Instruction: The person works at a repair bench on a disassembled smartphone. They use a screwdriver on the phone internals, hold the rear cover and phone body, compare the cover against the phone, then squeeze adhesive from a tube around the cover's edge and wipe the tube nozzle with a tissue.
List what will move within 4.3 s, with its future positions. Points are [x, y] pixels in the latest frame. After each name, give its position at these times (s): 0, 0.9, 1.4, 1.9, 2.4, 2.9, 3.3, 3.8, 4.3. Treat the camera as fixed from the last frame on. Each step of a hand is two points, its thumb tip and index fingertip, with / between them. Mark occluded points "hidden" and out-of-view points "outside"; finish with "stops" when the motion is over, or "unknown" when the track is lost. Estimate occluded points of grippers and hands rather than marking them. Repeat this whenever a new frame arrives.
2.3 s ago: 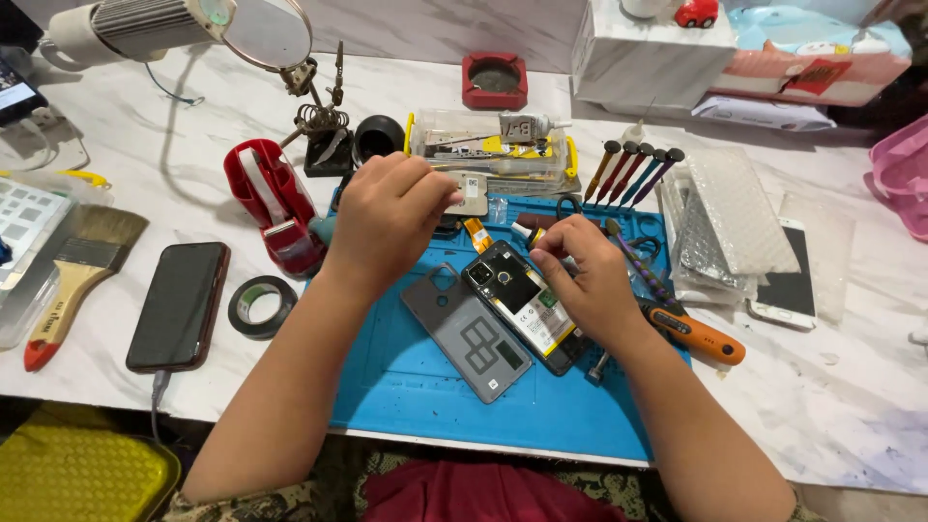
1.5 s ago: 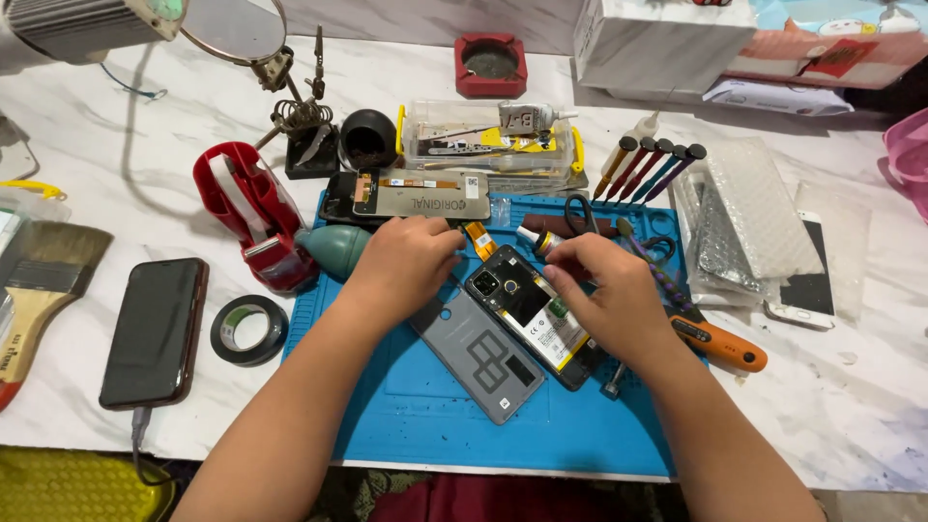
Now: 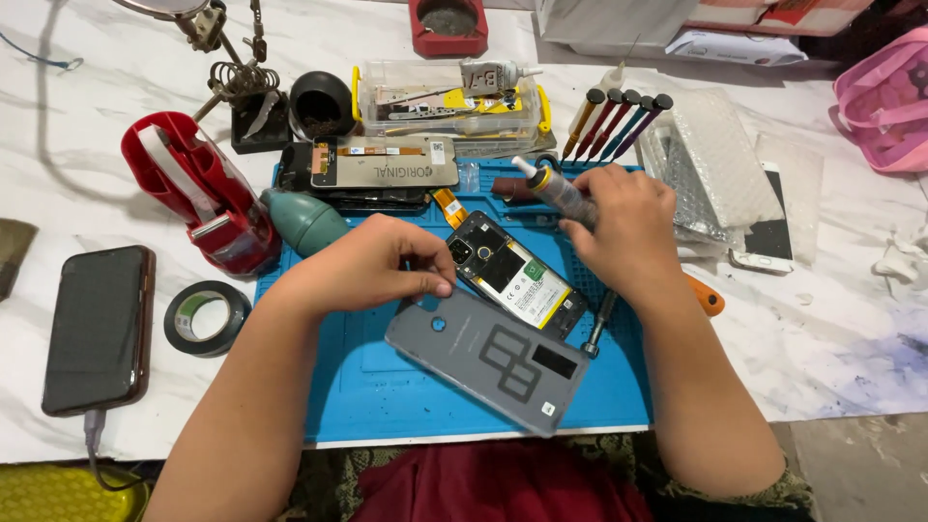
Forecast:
grey phone rear cover: [487, 357] [514, 274] stops
adhesive tube with yellow collar: [589, 213] [560, 187] [543, 209] [585, 225] [591, 223] [597, 231] [604, 211] [606, 218] [631, 188]
small white tube cap: [523, 167] [508, 122] [455, 187] [486, 243] [487, 256] [495, 250] [500, 245] [489, 239] [420, 211]
left hand: [451, 295]/[450, 292] [462, 224]/[455, 179] [457, 208]/[450, 179] [489, 242]/[483, 242] [509, 263]/[496, 245] [497, 238]/[492, 282] [503, 249]/[489, 247] [488, 228]/[477, 259] [420, 177]/[436, 192]
right hand: [570, 229]/[579, 196] [557, 217]/[562, 162] [545, 232]/[555, 190] [534, 242]/[538, 207] [533, 248]/[533, 220] [533, 257]/[540, 227] [542, 235]/[549, 214] [544, 233]/[552, 213] [576, 188]/[585, 178]

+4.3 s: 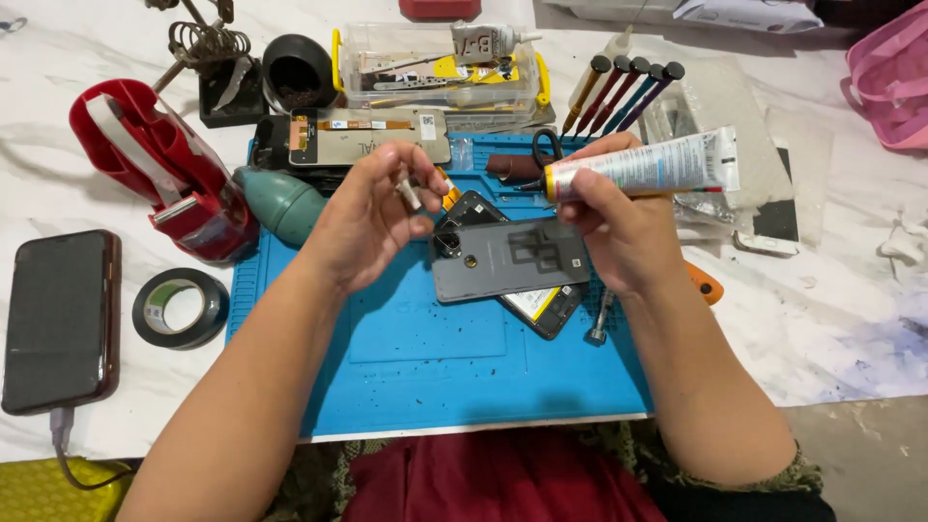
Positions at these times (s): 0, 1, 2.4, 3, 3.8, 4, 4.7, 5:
grey phone rear cover: [512, 260] [484, 203] [398, 150] [399, 148] [407, 152] [417, 156] [431, 166] [437, 167]
adhesive tube with yellow collar: [641, 168] [701, 191] [623, 259] [634, 259] [624, 266] [631, 263] [646, 260] [641, 261]
left hand: [408, 155]/[426, 172] [461, 223]/[483, 193] [412, 188]/[436, 149] [413, 189]/[438, 148] [418, 190]/[442, 157] [424, 193]/[448, 160] [436, 202]/[459, 161] [436, 205]/[463, 165]
right hand: [581, 168]/[589, 157] [628, 177]/[635, 157] [541, 256]/[556, 246] [553, 249]/[566, 239] [543, 262]/[554, 251] [546, 253]/[560, 241] [560, 248]/[576, 238] [556, 249]/[571, 241]

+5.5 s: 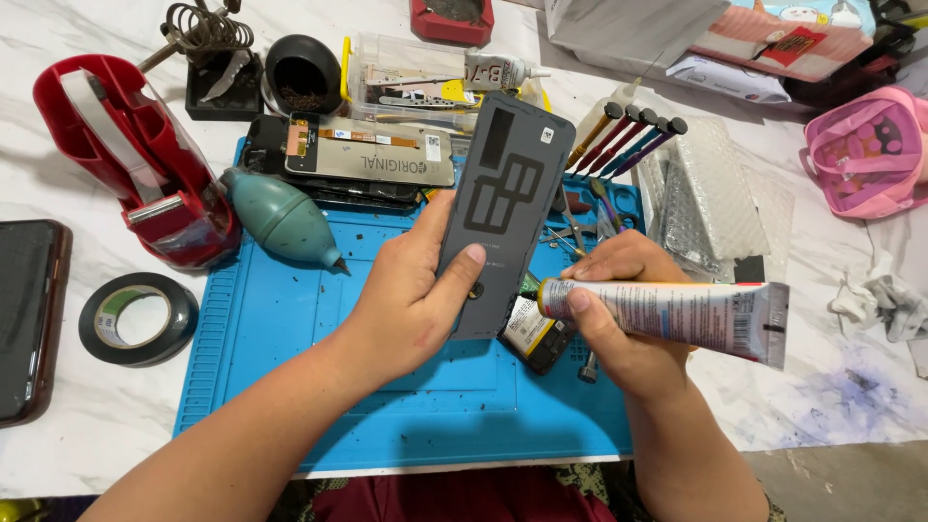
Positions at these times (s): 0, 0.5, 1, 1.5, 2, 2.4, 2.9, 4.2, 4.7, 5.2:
grey phone rear cover: [499, 216] [505, 221] [507, 227] [502, 220] [501, 217] [496, 210] [494, 209] [507, 223] [516, 235] [523, 243]
adhesive tube with yellow collar: [661, 312] [670, 313] [682, 309] [666, 315] [667, 316] [649, 319] [646, 322] [669, 313] [690, 309] [706, 306]
left hand: [469, 245]/[496, 206] [469, 250]/[500, 217] [473, 255]/[506, 226] [467, 249]/[501, 218] [467, 247]/[497, 216] [461, 241]/[491, 204] [462, 238]/[492, 204] [472, 255]/[503, 222] [477, 264]/[512, 236] [486, 272]/[520, 245]
right hand: [577, 288]/[590, 282] [585, 288]/[598, 282] [595, 278]/[608, 276] [579, 291]/[592, 285] [580, 290]/[594, 282] [565, 301]/[577, 290] [562, 301]/[572, 294] [585, 286]/[596, 281] [604, 276]/[616, 274] [621, 271]/[631, 268]

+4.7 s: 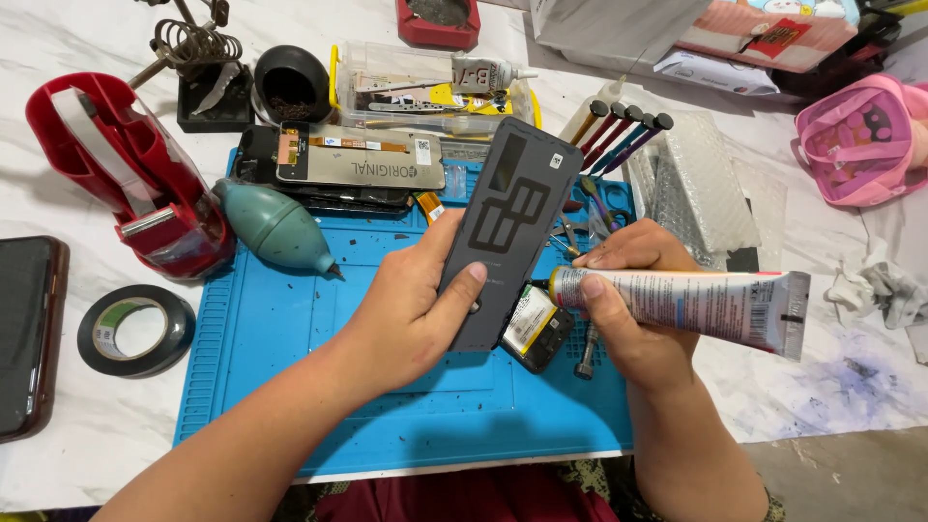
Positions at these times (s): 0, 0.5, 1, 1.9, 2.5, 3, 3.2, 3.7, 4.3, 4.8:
grey phone rear cover: [503, 235] [510, 242] [513, 246] [519, 255] [524, 264] [527, 270] [528, 274] [530, 280] [530, 300] [536, 315]
adhesive tube with yellow collar: [677, 302] [692, 298] [703, 297] [728, 293] [747, 289] [767, 284] [774, 282] [790, 282] [802, 322] [754, 303]
left hand: [465, 265]/[499, 236] [474, 272]/[508, 244] [476, 277]/[511, 249] [482, 284]/[518, 257] [487, 289]/[522, 261] [499, 296]/[526, 270] [505, 299]/[526, 274] [506, 303]/[525, 288] [512, 311]/[537, 286] [519, 330]/[540, 315]
right hand: [592, 272]/[604, 270] [608, 266]/[619, 263] [619, 264]/[630, 263] [643, 252]/[652, 253] [659, 247]/[672, 248] [681, 238]/[689, 242] [688, 236]/[694, 239] [707, 234]/[718, 235] [735, 264]/[749, 260] [675, 249]/[689, 245]

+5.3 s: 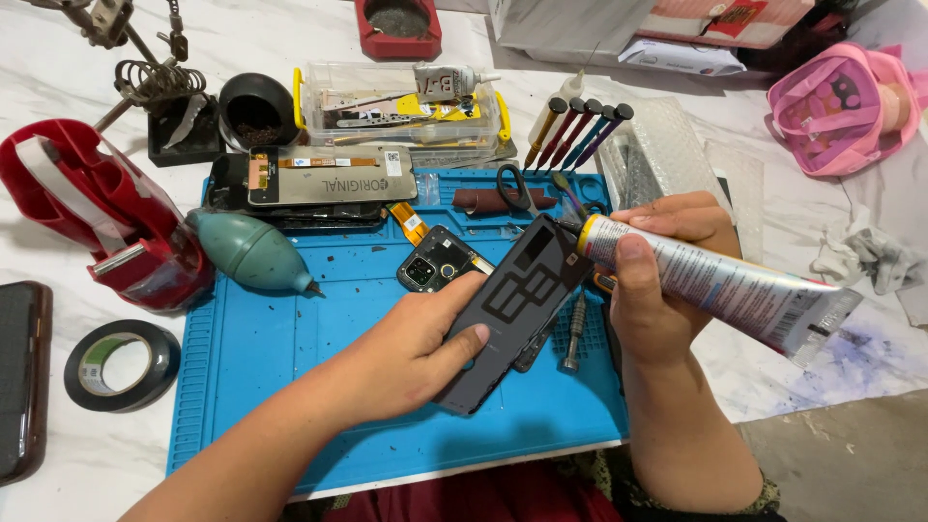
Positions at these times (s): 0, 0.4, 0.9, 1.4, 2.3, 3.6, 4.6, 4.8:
grey phone rear cover: [505, 312] [501, 307] [497, 300] [492, 291] [468, 260] [481, 221] [488, 266] [490, 270]
adhesive tube with yellow collar: [709, 281] [712, 281] [720, 278] [724, 274] [779, 287] [638, 289] [600, 299] [595, 299]
left hand: [488, 329]/[509, 313] [483, 323]/[510, 298] [479, 317]/[502, 289] [472, 307]/[492, 291] [447, 287]/[473, 244] [449, 268]/[448, 244] [445, 264]/[455, 257] [450, 266]/[460, 257]
right hand: [630, 233]/[648, 232] [632, 234]/[651, 232] [639, 230]/[655, 230] [644, 228]/[659, 228] [724, 221]/[739, 213] [571, 275]/[578, 246] [529, 283]/[543, 250] [526, 280]/[542, 250]

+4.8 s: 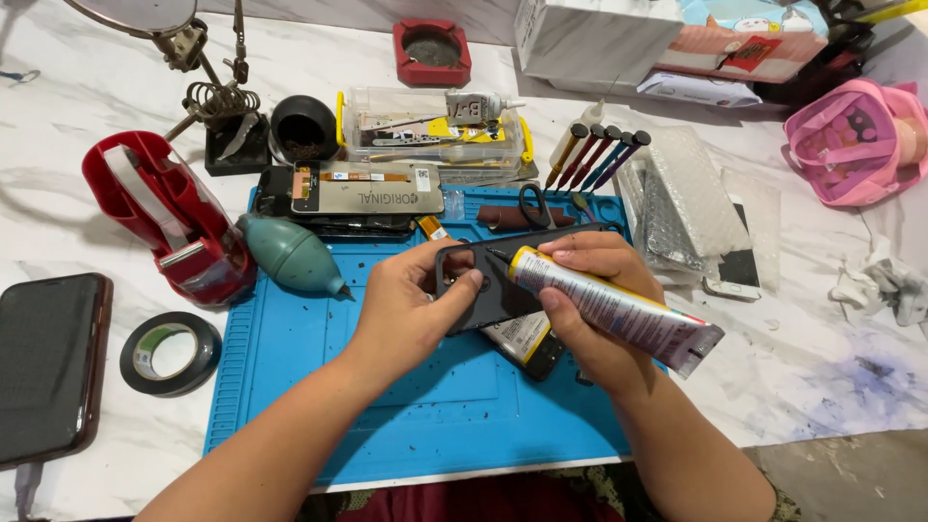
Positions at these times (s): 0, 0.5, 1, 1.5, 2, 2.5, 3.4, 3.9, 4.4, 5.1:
grey phone rear cover: [510, 280] [513, 284] [511, 282] [510, 277] [506, 269] [501, 265] [498, 259] [495, 256] [495, 255] [489, 247]
adhesive tube with yellow collar: [609, 307] [615, 302] [626, 294] [651, 284] [661, 274] [677, 258] [697, 241] [715, 236] [706, 236] [718, 235]
left hand: [473, 274]/[483, 267] [472, 273]/[484, 269] [467, 271]/[477, 269] [463, 267]/[476, 266] [452, 260]/[465, 258] [447, 258]/[459, 254] [443, 251]/[453, 248] [439, 251]/[448, 246] [439, 250]/[448, 244] [433, 246]/[439, 242]
right hand: [545, 288]/[561, 261] [551, 280]/[564, 257] [564, 271]/[579, 254] [584, 259]/[597, 242] [596, 247]/[610, 234] [617, 232]/[625, 224] [644, 213]/[648, 209] [661, 204]/[665, 201] [653, 205]/[657, 204] [661, 201]/[667, 201]

